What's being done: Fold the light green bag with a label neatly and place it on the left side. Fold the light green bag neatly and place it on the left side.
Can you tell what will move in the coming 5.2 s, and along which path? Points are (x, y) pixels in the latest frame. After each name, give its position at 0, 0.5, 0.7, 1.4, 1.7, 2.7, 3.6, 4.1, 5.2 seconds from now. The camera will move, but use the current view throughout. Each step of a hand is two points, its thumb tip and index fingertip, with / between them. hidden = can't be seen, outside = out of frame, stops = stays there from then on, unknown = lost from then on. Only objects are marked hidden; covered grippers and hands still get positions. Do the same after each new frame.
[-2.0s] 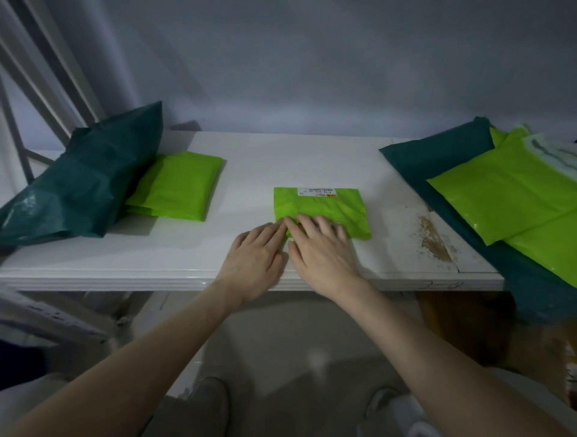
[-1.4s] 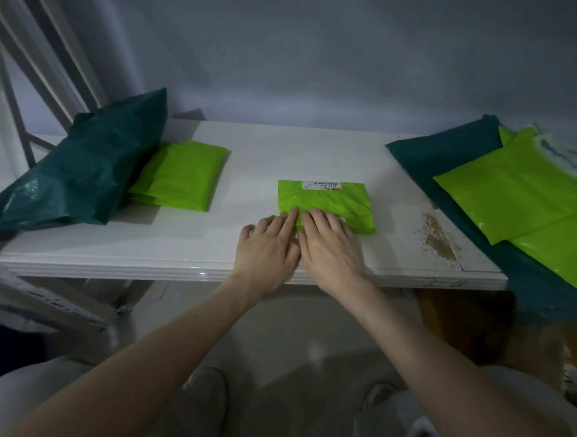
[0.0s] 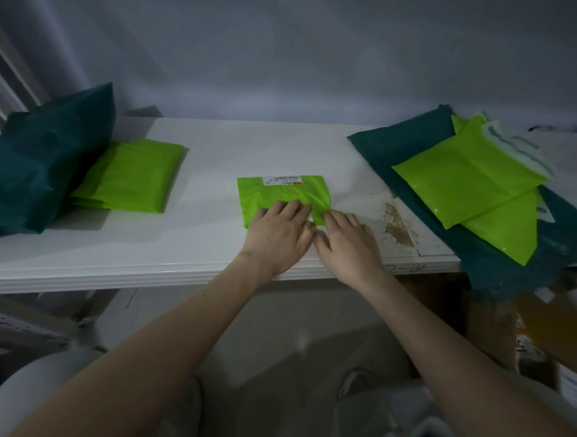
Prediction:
light green bag with white label: (284, 197) (284, 198) (278, 204) (246, 198) (214, 175) (150, 163) (126, 171) stops
light green mailer bag: (469, 173) (469, 173) (469, 173) (469, 173) (469, 173) (469, 173) (469, 173) (469, 173) (476, 157)
left hand: (308, 227)/(302, 211) (303, 227)/(289, 226) (284, 223)/(269, 224) (225, 203)/(217, 182) (178, 181)/(187, 156) (129, 163)/(125, 137) (269, 154)/(264, 123) (418, 175)/(414, 141) (450, 199)/(439, 178)
right hand: (316, 230)/(323, 215) (322, 206)/(327, 199) (302, 204)/(318, 182) (251, 208)/(263, 180) (215, 188)/(228, 160) (157, 182)/(159, 160) (306, 148)/(312, 119) (460, 168)/(479, 149) (478, 172)/(478, 167)

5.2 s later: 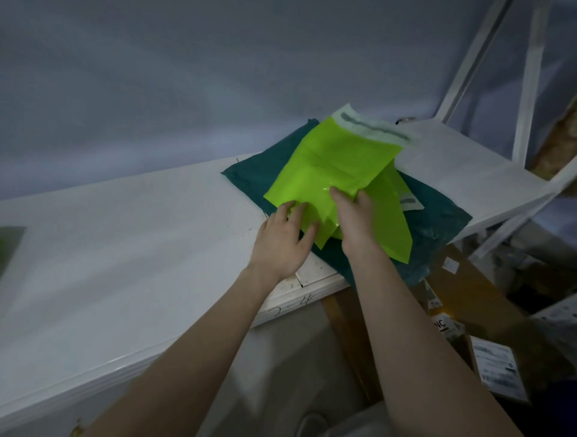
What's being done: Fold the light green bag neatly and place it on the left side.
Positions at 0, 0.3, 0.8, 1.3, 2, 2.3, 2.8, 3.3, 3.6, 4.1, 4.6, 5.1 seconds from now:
light green mailer bag: (335, 169) (292, 166) (167, 238) (164, 269) (151, 261) (156, 260) (163, 266) (170, 264) (171, 265) (169, 265) (161, 250) (155, 248)
left hand: (314, 220)/(304, 199) (247, 176)/(214, 157) (105, 243)/(85, 229) (89, 252)/(75, 251) (110, 283)/(131, 269) (134, 288)/(128, 262) (88, 233)/(92, 229) (141, 243)/(125, 217) (137, 243)/(105, 221) (92, 248)/(75, 213) (81, 223)/(79, 231) (75, 242)/(86, 249)
right hand: (332, 187)/(333, 181) (292, 183)/(295, 170) (179, 248)/(179, 243) (177, 241)/(196, 231) (131, 282)/(152, 273) (138, 285)/(144, 256) (153, 239)/(162, 220) (145, 242)/(152, 216) (148, 237)/(170, 209) (171, 234)/(166, 191) (171, 221)/(185, 214) (192, 225)/(178, 223)

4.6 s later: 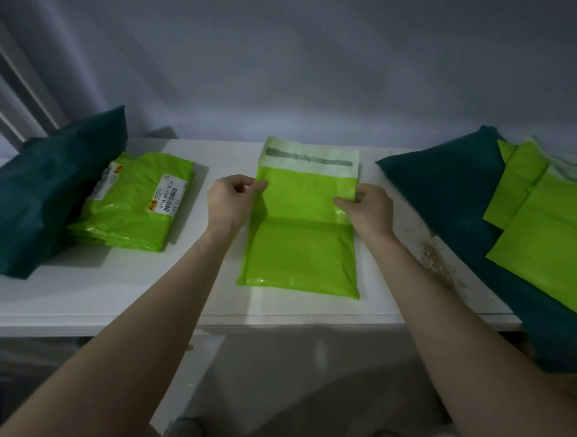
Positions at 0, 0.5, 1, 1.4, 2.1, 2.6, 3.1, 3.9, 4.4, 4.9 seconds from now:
light green mailer bag: (302, 221) (302, 219) (301, 252) (297, 254) (292, 263) (304, 257) (301, 248) (297, 239) (301, 231) (310, 241)
left hand: (263, 179)/(257, 184) (259, 194)/(264, 203) (268, 206)/(264, 219) (268, 223)/(268, 215) (261, 231)/(266, 207) (283, 256)/(287, 223) (299, 292)/(299, 224) (286, 181)/(277, 187) (233, 161)/(246, 174) (271, 223)/(277, 202)
right hand: (334, 198)/(344, 196) (354, 209)/(343, 202) (336, 212)/(340, 215) (324, 243)/(328, 220) (318, 261)/(312, 221) (325, 250)/(330, 213) (315, 243)/(315, 227) (328, 238)/(332, 210) (347, 211)/(347, 208) (353, 211)/(344, 218)

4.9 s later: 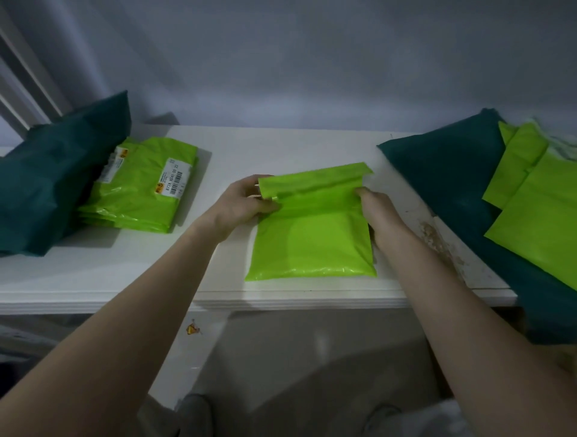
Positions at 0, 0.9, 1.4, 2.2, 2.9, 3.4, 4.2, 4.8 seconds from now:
light green mailer bag: (313, 223) (307, 195) (307, 197) (306, 223) (301, 227) (307, 225) (310, 218) (310, 219)
left hand: (275, 205)/(281, 185) (275, 182)/(282, 179) (260, 184)/(272, 178) (278, 196)/(274, 185) (278, 205)/(278, 188) (270, 234)/(267, 216) (270, 269)/(264, 257) (281, 267)/(280, 238)
right hand: (355, 193)/(346, 200) (337, 193)/(335, 175) (348, 194)/(340, 181) (327, 206)/(332, 191) (325, 212)/(321, 194) (276, 274)/(279, 249) (276, 270)/(283, 233) (286, 271)/(304, 250)

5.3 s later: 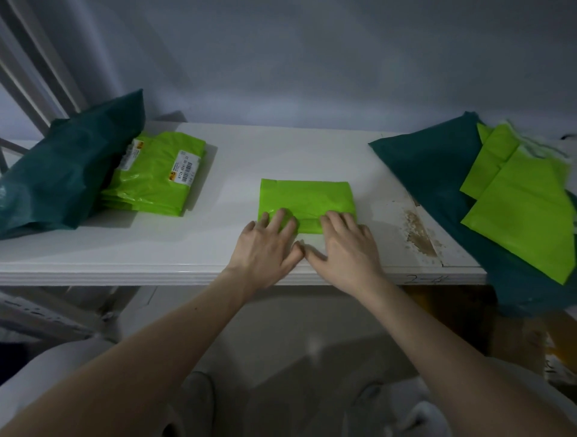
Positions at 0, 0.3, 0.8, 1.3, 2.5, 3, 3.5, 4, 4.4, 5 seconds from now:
light green mailer bag: (307, 205) (303, 206) (304, 205) (303, 209) (210, 162) (181, 170) (183, 168) (150, 165) stops
left hand: (296, 246)/(283, 234) (312, 246)/(299, 225) (316, 237)/(310, 210) (312, 222)/(293, 214) (163, 156)/(170, 130) (122, 160)/(130, 145) (148, 155)/(144, 152) (206, 122)/(198, 91) (348, 111)/(337, 77) (497, 183)/(477, 157)
right hand: (304, 244)/(324, 227) (337, 244)/(348, 220) (343, 240)/(356, 241) (343, 210)/(348, 208) (203, 175)/(220, 142) (161, 170)/(182, 153) (161, 170)/(175, 142) (224, 127)/(242, 93) (380, 106)/(400, 78) (553, 197)/outside

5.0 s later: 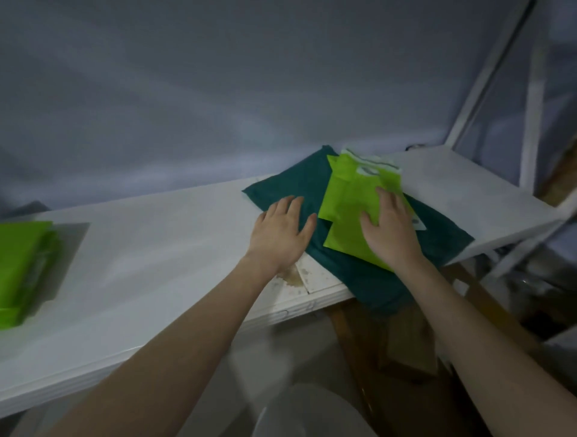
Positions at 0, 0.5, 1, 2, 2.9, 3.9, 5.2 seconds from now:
light green mailer bag: (365, 214) (364, 216) (359, 199) (162, 253) (178, 251) (173, 248) (192, 277)
left hand: (314, 213)/(301, 191) (349, 241)/(332, 219) (340, 206)/(339, 206) (118, 251)/(125, 246) (125, 253)/(134, 252) (106, 260)/(115, 252) (124, 260)/(132, 256)
right hand: (363, 212)/(378, 186) (383, 242)/(399, 227) (386, 221)/(400, 191) (175, 237)/(197, 222) (184, 254)/(187, 237) (192, 245)/(178, 237) (194, 250)/(191, 241)

